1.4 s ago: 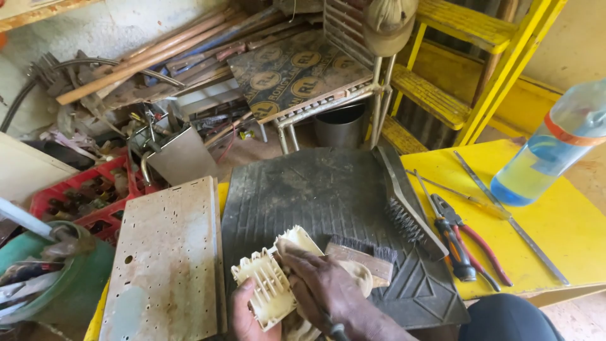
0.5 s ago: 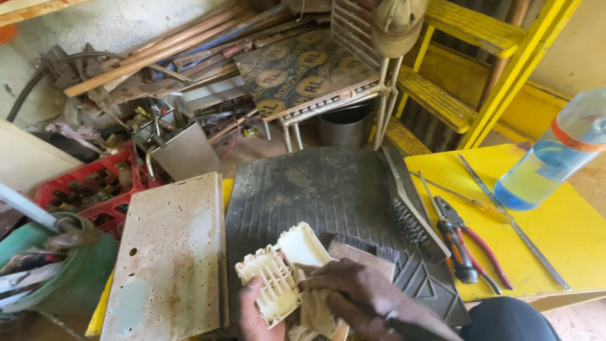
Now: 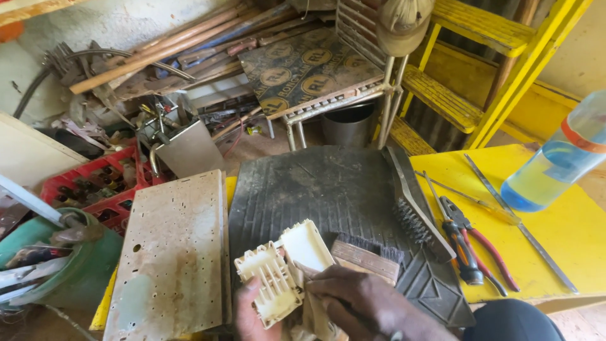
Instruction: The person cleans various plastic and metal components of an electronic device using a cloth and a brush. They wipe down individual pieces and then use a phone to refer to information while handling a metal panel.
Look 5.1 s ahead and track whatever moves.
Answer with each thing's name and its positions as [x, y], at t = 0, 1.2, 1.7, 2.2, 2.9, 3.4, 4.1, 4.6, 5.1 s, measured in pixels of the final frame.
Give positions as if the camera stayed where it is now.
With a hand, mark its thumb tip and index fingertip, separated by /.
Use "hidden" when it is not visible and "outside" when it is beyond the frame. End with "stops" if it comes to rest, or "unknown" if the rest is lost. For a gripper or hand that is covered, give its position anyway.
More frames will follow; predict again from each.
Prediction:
cream ribbed plastic housing: [282, 271] [248, 269] [259, 270] [255, 266] [271, 261] [289, 260] [299, 260] [296, 259] [293, 256]
beige cloth: [314, 314] [292, 309] [293, 305] [294, 292] [299, 287] [305, 282] [300, 300] [299, 306] [299, 299]
long black-handled screwdriver: [393, 335] [311, 274] [341, 328] [317, 317] [377, 302] [369, 296] [374, 306] [377, 312] [374, 312]
left hand: [255, 281]/[281, 255] [225, 292]/[246, 245] [249, 289]/[259, 253] [240, 287]/[253, 256] [261, 291]/[262, 263] [303, 285]/[284, 245] [308, 292]/[285, 243] [300, 286]/[284, 242] [299, 286]/[281, 241]
right hand: [322, 300]/[304, 292] [312, 297]/[305, 299] [301, 284]/[293, 267] [285, 314]/[297, 310] [322, 281]/[318, 280] [324, 276]/[316, 281] [311, 292]/[298, 277] [301, 287]/[287, 274] [305, 288]/[293, 280]

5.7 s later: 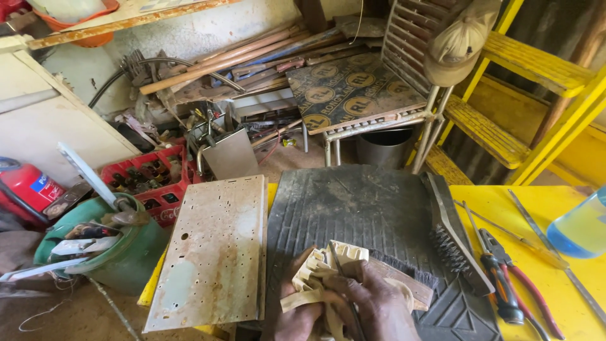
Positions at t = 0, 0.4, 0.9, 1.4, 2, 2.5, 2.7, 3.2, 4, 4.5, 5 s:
cream ribbed plastic housing: [329, 265] [334, 266] [347, 270] [350, 270] [347, 261] [351, 264] [339, 268] [341, 268] [337, 268] [335, 269] [346, 266]
beige cloth: [331, 308] [341, 302] [380, 290] [366, 286] [367, 293] [378, 294] [362, 297] [356, 297] [348, 313] stops
long black-handled screwdriver: [356, 317] [353, 305] [366, 313] [355, 314] [360, 311] [349, 271] [356, 281] [384, 319] [384, 327] [426, 331] [489, 317]
left hand: [330, 293]/[325, 260] [336, 289]/[316, 257] [340, 291]/[331, 255] [344, 293]/[331, 258] [359, 284]/[346, 286] [342, 283]/[331, 260] [345, 286]/[323, 254] [350, 288]/[327, 252] [349, 291]/[318, 262] [348, 291]/[318, 258] [343, 289]/[323, 256]
right hand: [329, 295]/[323, 281] [333, 297]/[326, 280] [342, 291]/[337, 274] [326, 312]/[329, 269] [340, 301]/[331, 294] [340, 315]/[337, 305] [366, 302]/[359, 309] [363, 302]/[360, 302] [349, 313]/[337, 286] [363, 308]/[352, 286] [370, 295]/[356, 295]

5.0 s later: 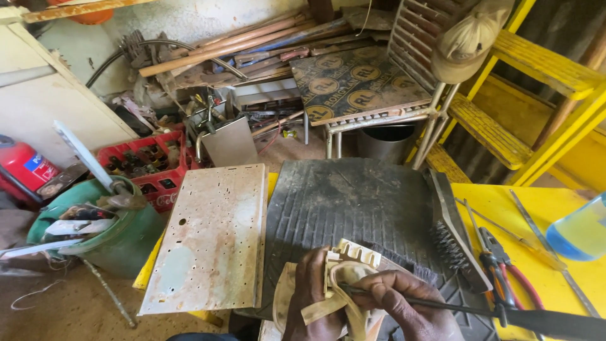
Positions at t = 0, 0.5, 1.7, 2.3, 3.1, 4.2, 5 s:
cream ribbed plastic housing: [348, 258] [347, 257] [349, 258] [347, 257] [347, 254] [343, 258] [325, 253]
beige cloth: [346, 301] [341, 297] [338, 299] [337, 296] [342, 287] [357, 304] [355, 297]
long black-handled screwdriver: [492, 314] [477, 304] [462, 287] [461, 312] outside [380, 228] [398, 184]
left hand: [345, 280]/[325, 247] [351, 282]/[320, 247] [355, 288]/[325, 251] [346, 283]/[320, 249] [345, 281]/[322, 248] [332, 285]/[323, 240] [309, 271]/[307, 239]
right hand: [373, 287]/[358, 287] [349, 293]/[345, 289] [358, 286]/[352, 289] [344, 294]/[333, 284] [340, 297]/[335, 286] [355, 298]/[372, 296] [392, 241]/[392, 245]

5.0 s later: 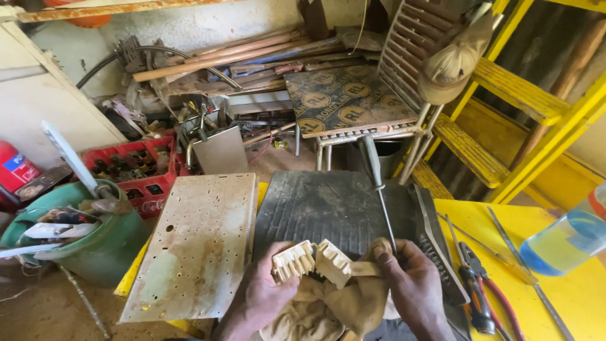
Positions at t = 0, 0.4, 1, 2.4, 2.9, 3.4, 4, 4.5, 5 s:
cream ribbed plastic housing: [312, 261] [313, 260] [329, 240] [316, 245] [327, 254] [329, 254] [332, 257] [329, 258] [324, 260]
beige cloth: [339, 305] [321, 308] [356, 286] [350, 295] [343, 302] [340, 307] [336, 305] [343, 311] [334, 310]
long black-handled screwdriver: [381, 194] [325, 213] [351, 199] [366, 239] [405, 227] stops
left hand: [295, 279]/[294, 248] [293, 260]/[274, 225] [350, 278]/[349, 255] [325, 270]/[318, 265] [340, 282]/[340, 270] [344, 291]/[333, 279] [336, 293]/[332, 268] [342, 289]/[342, 264] [340, 287]/[342, 274]
right hand: [376, 251]/[376, 255] [344, 269]/[346, 266] [366, 256]/[363, 262] [386, 270]/[390, 267] [351, 269]/[353, 268] [346, 278]/[341, 260] [343, 282]/[343, 268] [348, 267]/[350, 255] [337, 273]/[337, 267]

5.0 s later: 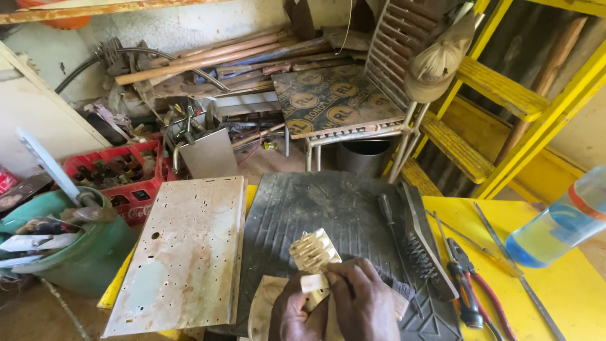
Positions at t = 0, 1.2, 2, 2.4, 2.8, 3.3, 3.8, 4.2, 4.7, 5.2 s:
cream ribbed plastic housing: [315, 262] [314, 259] [313, 256] [309, 259] [310, 259] [314, 252] [305, 252] [305, 252] [300, 255] [300, 249]
beige cloth: [327, 313] [328, 310] [321, 312] [319, 315] [328, 317] [324, 313] [313, 313] [313, 313] [307, 311] [302, 307]
left hand: [332, 289]/[334, 276] [333, 291]/[331, 272] [326, 290]/[325, 279] [323, 288]/[333, 290] [326, 291]/[327, 279] [318, 282]/[318, 278] [301, 291]/[303, 279] [288, 274]/[308, 267] [295, 288]/[302, 275] [304, 301]/[310, 303]
right hand: [328, 275]/[328, 269] [325, 264]/[322, 257] [322, 283]/[322, 274] [323, 286]/[320, 276] [339, 303]/[332, 294] [320, 295]/[323, 278] [301, 299]/[295, 289] [301, 279]/[300, 272] [305, 288]/[304, 284] [299, 284]/[296, 275]

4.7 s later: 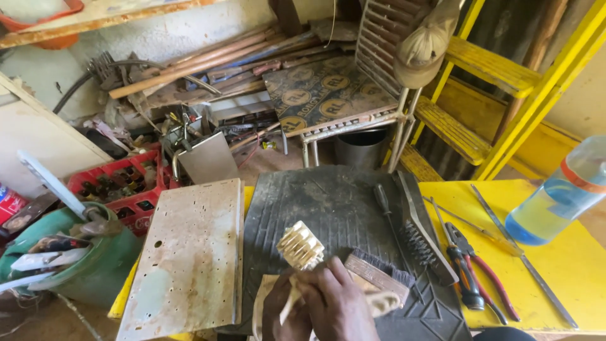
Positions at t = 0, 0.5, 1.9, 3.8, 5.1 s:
cream ribbed plastic housing: [301, 250] [298, 244] [284, 253] [278, 273] [287, 276]
beige cloth: [308, 303] [300, 299] [320, 298] [323, 303] [336, 312]
left hand: [298, 282]/[304, 269] [304, 293]/[311, 295] [297, 279]/[291, 257] [265, 271]/[275, 260] [265, 281]/[283, 260]
right hand: [304, 281]/[303, 277] [296, 277]/[293, 269] [319, 277]/[315, 275] [324, 266]/[327, 247] [317, 264]/[313, 260]

